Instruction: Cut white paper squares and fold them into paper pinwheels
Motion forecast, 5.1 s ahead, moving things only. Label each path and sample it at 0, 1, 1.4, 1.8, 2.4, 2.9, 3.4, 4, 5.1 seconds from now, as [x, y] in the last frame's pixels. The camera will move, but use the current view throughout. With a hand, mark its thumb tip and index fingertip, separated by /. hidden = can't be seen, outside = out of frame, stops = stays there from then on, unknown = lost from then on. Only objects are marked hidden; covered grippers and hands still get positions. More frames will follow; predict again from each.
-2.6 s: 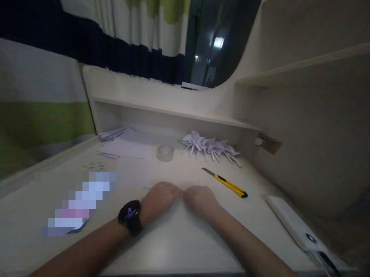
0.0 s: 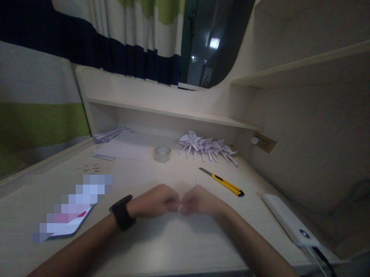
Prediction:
thin rolled white paper stick: [179, 208] [171, 201] [179, 207] [181, 204] [174, 203] [174, 208] [166, 203] [167, 207] hidden
left hand: [180, 206]/[176, 212] [188, 188]/[191, 187] [188, 188]/[189, 193] [187, 188]/[189, 193] [188, 182]/[183, 192] [189, 183]/[188, 188] [186, 186]/[184, 193] [187, 189]/[183, 200] [186, 182]/[183, 194]
right hand: [182, 211]/[183, 215] [191, 184]/[185, 177] [190, 183]/[185, 173] [189, 184]/[184, 179] [186, 178]/[187, 181] [186, 175]/[185, 179] [185, 178]/[184, 181] [187, 183]/[183, 186] [188, 181]/[185, 185]

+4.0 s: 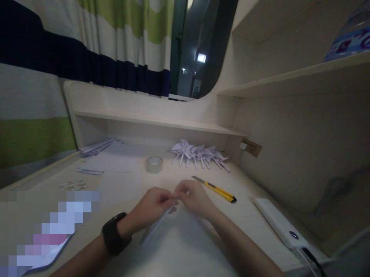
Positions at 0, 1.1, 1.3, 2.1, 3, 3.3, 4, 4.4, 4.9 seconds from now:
thin rolled white paper stick: [157, 222] hidden hidden [154, 191] [157, 177] [158, 179] [160, 181] stops
yellow utility knife: [216, 189] [216, 189] [216, 189] [213, 188] [192, 183] [189, 190] [190, 191] [190, 191] [185, 191]
left hand: [178, 200]/[174, 212] [177, 193]/[174, 206] [175, 191]/[173, 203] [164, 180]/[166, 180] [160, 179]/[161, 177] [161, 180]/[162, 179] stops
right hand: [178, 193]/[175, 197] [179, 191]/[177, 196] [177, 190]/[176, 194] [209, 188]/[210, 182] [188, 188]/[181, 174] [186, 194]/[172, 180] [188, 194]/[172, 181] [187, 195]/[171, 182] [183, 197]/[171, 181]

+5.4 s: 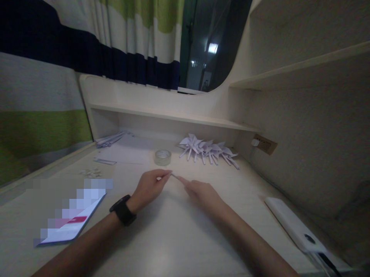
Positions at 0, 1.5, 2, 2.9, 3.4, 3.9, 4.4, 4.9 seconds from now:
thin rolled white paper stick: [164, 176] [162, 174] [162, 174] [167, 174] [159, 187] [164, 191] [163, 203] [157, 198]
yellow utility knife: [188, 184] [188, 186] [191, 189] [195, 185] [190, 186] [202, 210] [205, 190] [210, 183]
right hand: [189, 191]/[178, 175] [184, 191]/[178, 173] [184, 189]/[178, 172] [192, 187]/[181, 171] [187, 188]/[180, 171] [186, 189]/[178, 177] [195, 188]/[182, 173] [195, 183]/[182, 172]

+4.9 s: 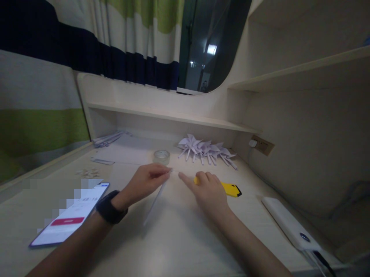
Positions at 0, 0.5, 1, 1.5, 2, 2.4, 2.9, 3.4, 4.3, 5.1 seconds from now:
thin rolled white paper stick: [156, 199] [156, 194] [162, 189] [166, 202] [164, 210] [158, 212] [151, 204] [166, 172] [157, 186] [163, 179]
yellow utility knife: [209, 183] [199, 211] [200, 213] [199, 206] [193, 186] [210, 187] [203, 188] [206, 208] [213, 178] [212, 175]
left hand: [170, 174]/[174, 173] [170, 174]/[176, 167] [172, 171]/[173, 165] [172, 174]/[175, 168] [173, 175]/[175, 170] [172, 177]/[175, 173] [168, 177]/[174, 175] [169, 172]/[172, 172] [172, 172]/[173, 176] [176, 175]/[174, 181]
right hand: [194, 183]/[181, 172] [184, 185]/[175, 177] [185, 183]/[175, 174] [189, 188]/[181, 170] [195, 190]/[180, 173] [197, 186]/[181, 175] [195, 188]/[180, 176] [192, 183]/[182, 177] [211, 174]/[207, 172] [211, 173]/[208, 172]

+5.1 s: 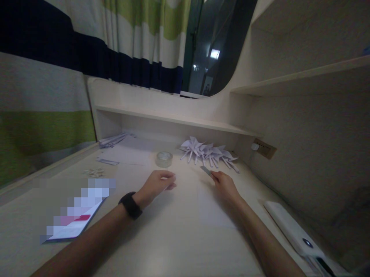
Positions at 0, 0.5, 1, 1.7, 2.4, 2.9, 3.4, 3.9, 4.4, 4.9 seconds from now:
yellow utility knife: [213, 177] [225, 188] [225, 188] stops
creased white paper square: [213, 210] [213, 210] [213, 210] [213, 210] [194, 200] [181, 205] [179, 207] [168, 191] [177, 196] [182, 225]
left hand: [179, 177]/[176, 183] [179, 172]/[180, 170] [183, 173]/[185, 172] [190, 218]/[198, 212] [185, 212]/[193, 201] [181, 184]/[177, 193] [177, 181]/[175, 189] [164, 167]/[162, 173] [171, 172]/[169, 179] [178, 209]/[176, 215]
right hand: [213, 176]/[209, 175] [211, 178]/[210, 183] [211, 179]/[209, 182] [213, 179]/[211, 183] [192, 192]/[193, 190] [183, 196]/[188, 199] [182, 196]/[184, 199] [189, 197]/[189, 202] [187, 189]/[187, 191] [189, 211]/[191, 215]

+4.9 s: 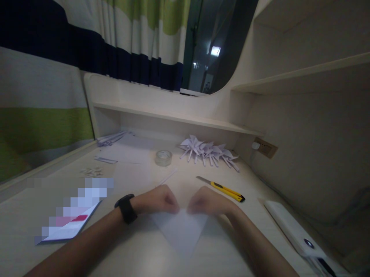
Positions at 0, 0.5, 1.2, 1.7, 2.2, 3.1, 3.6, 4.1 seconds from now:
creased white paper square: [182, 227] [204, 213] [179, 178] [180, 176] [179, 180] [188, 180] [177, 189] [171, 198]
left hand: [178, 210]/[176, 216] [171, 202]/[170, 207] [178, 182]/[178, 188] [173, 175]/[181, 177] [174, 178]/[182, 179] [173, 179]/[176, 182] [170, 183]/[178, 178] [167, 183]/[173, 182]
right hand: [190, 212]/[191, 215] [209, 199]/[210, 203] [186, 198]/[185, 177] [181, 195]/[183, 176] [181, 197]/[183, 177] [195, 179]/[193, 178] [191, 185]/[189, 182] [196, 200]/[187, 188]

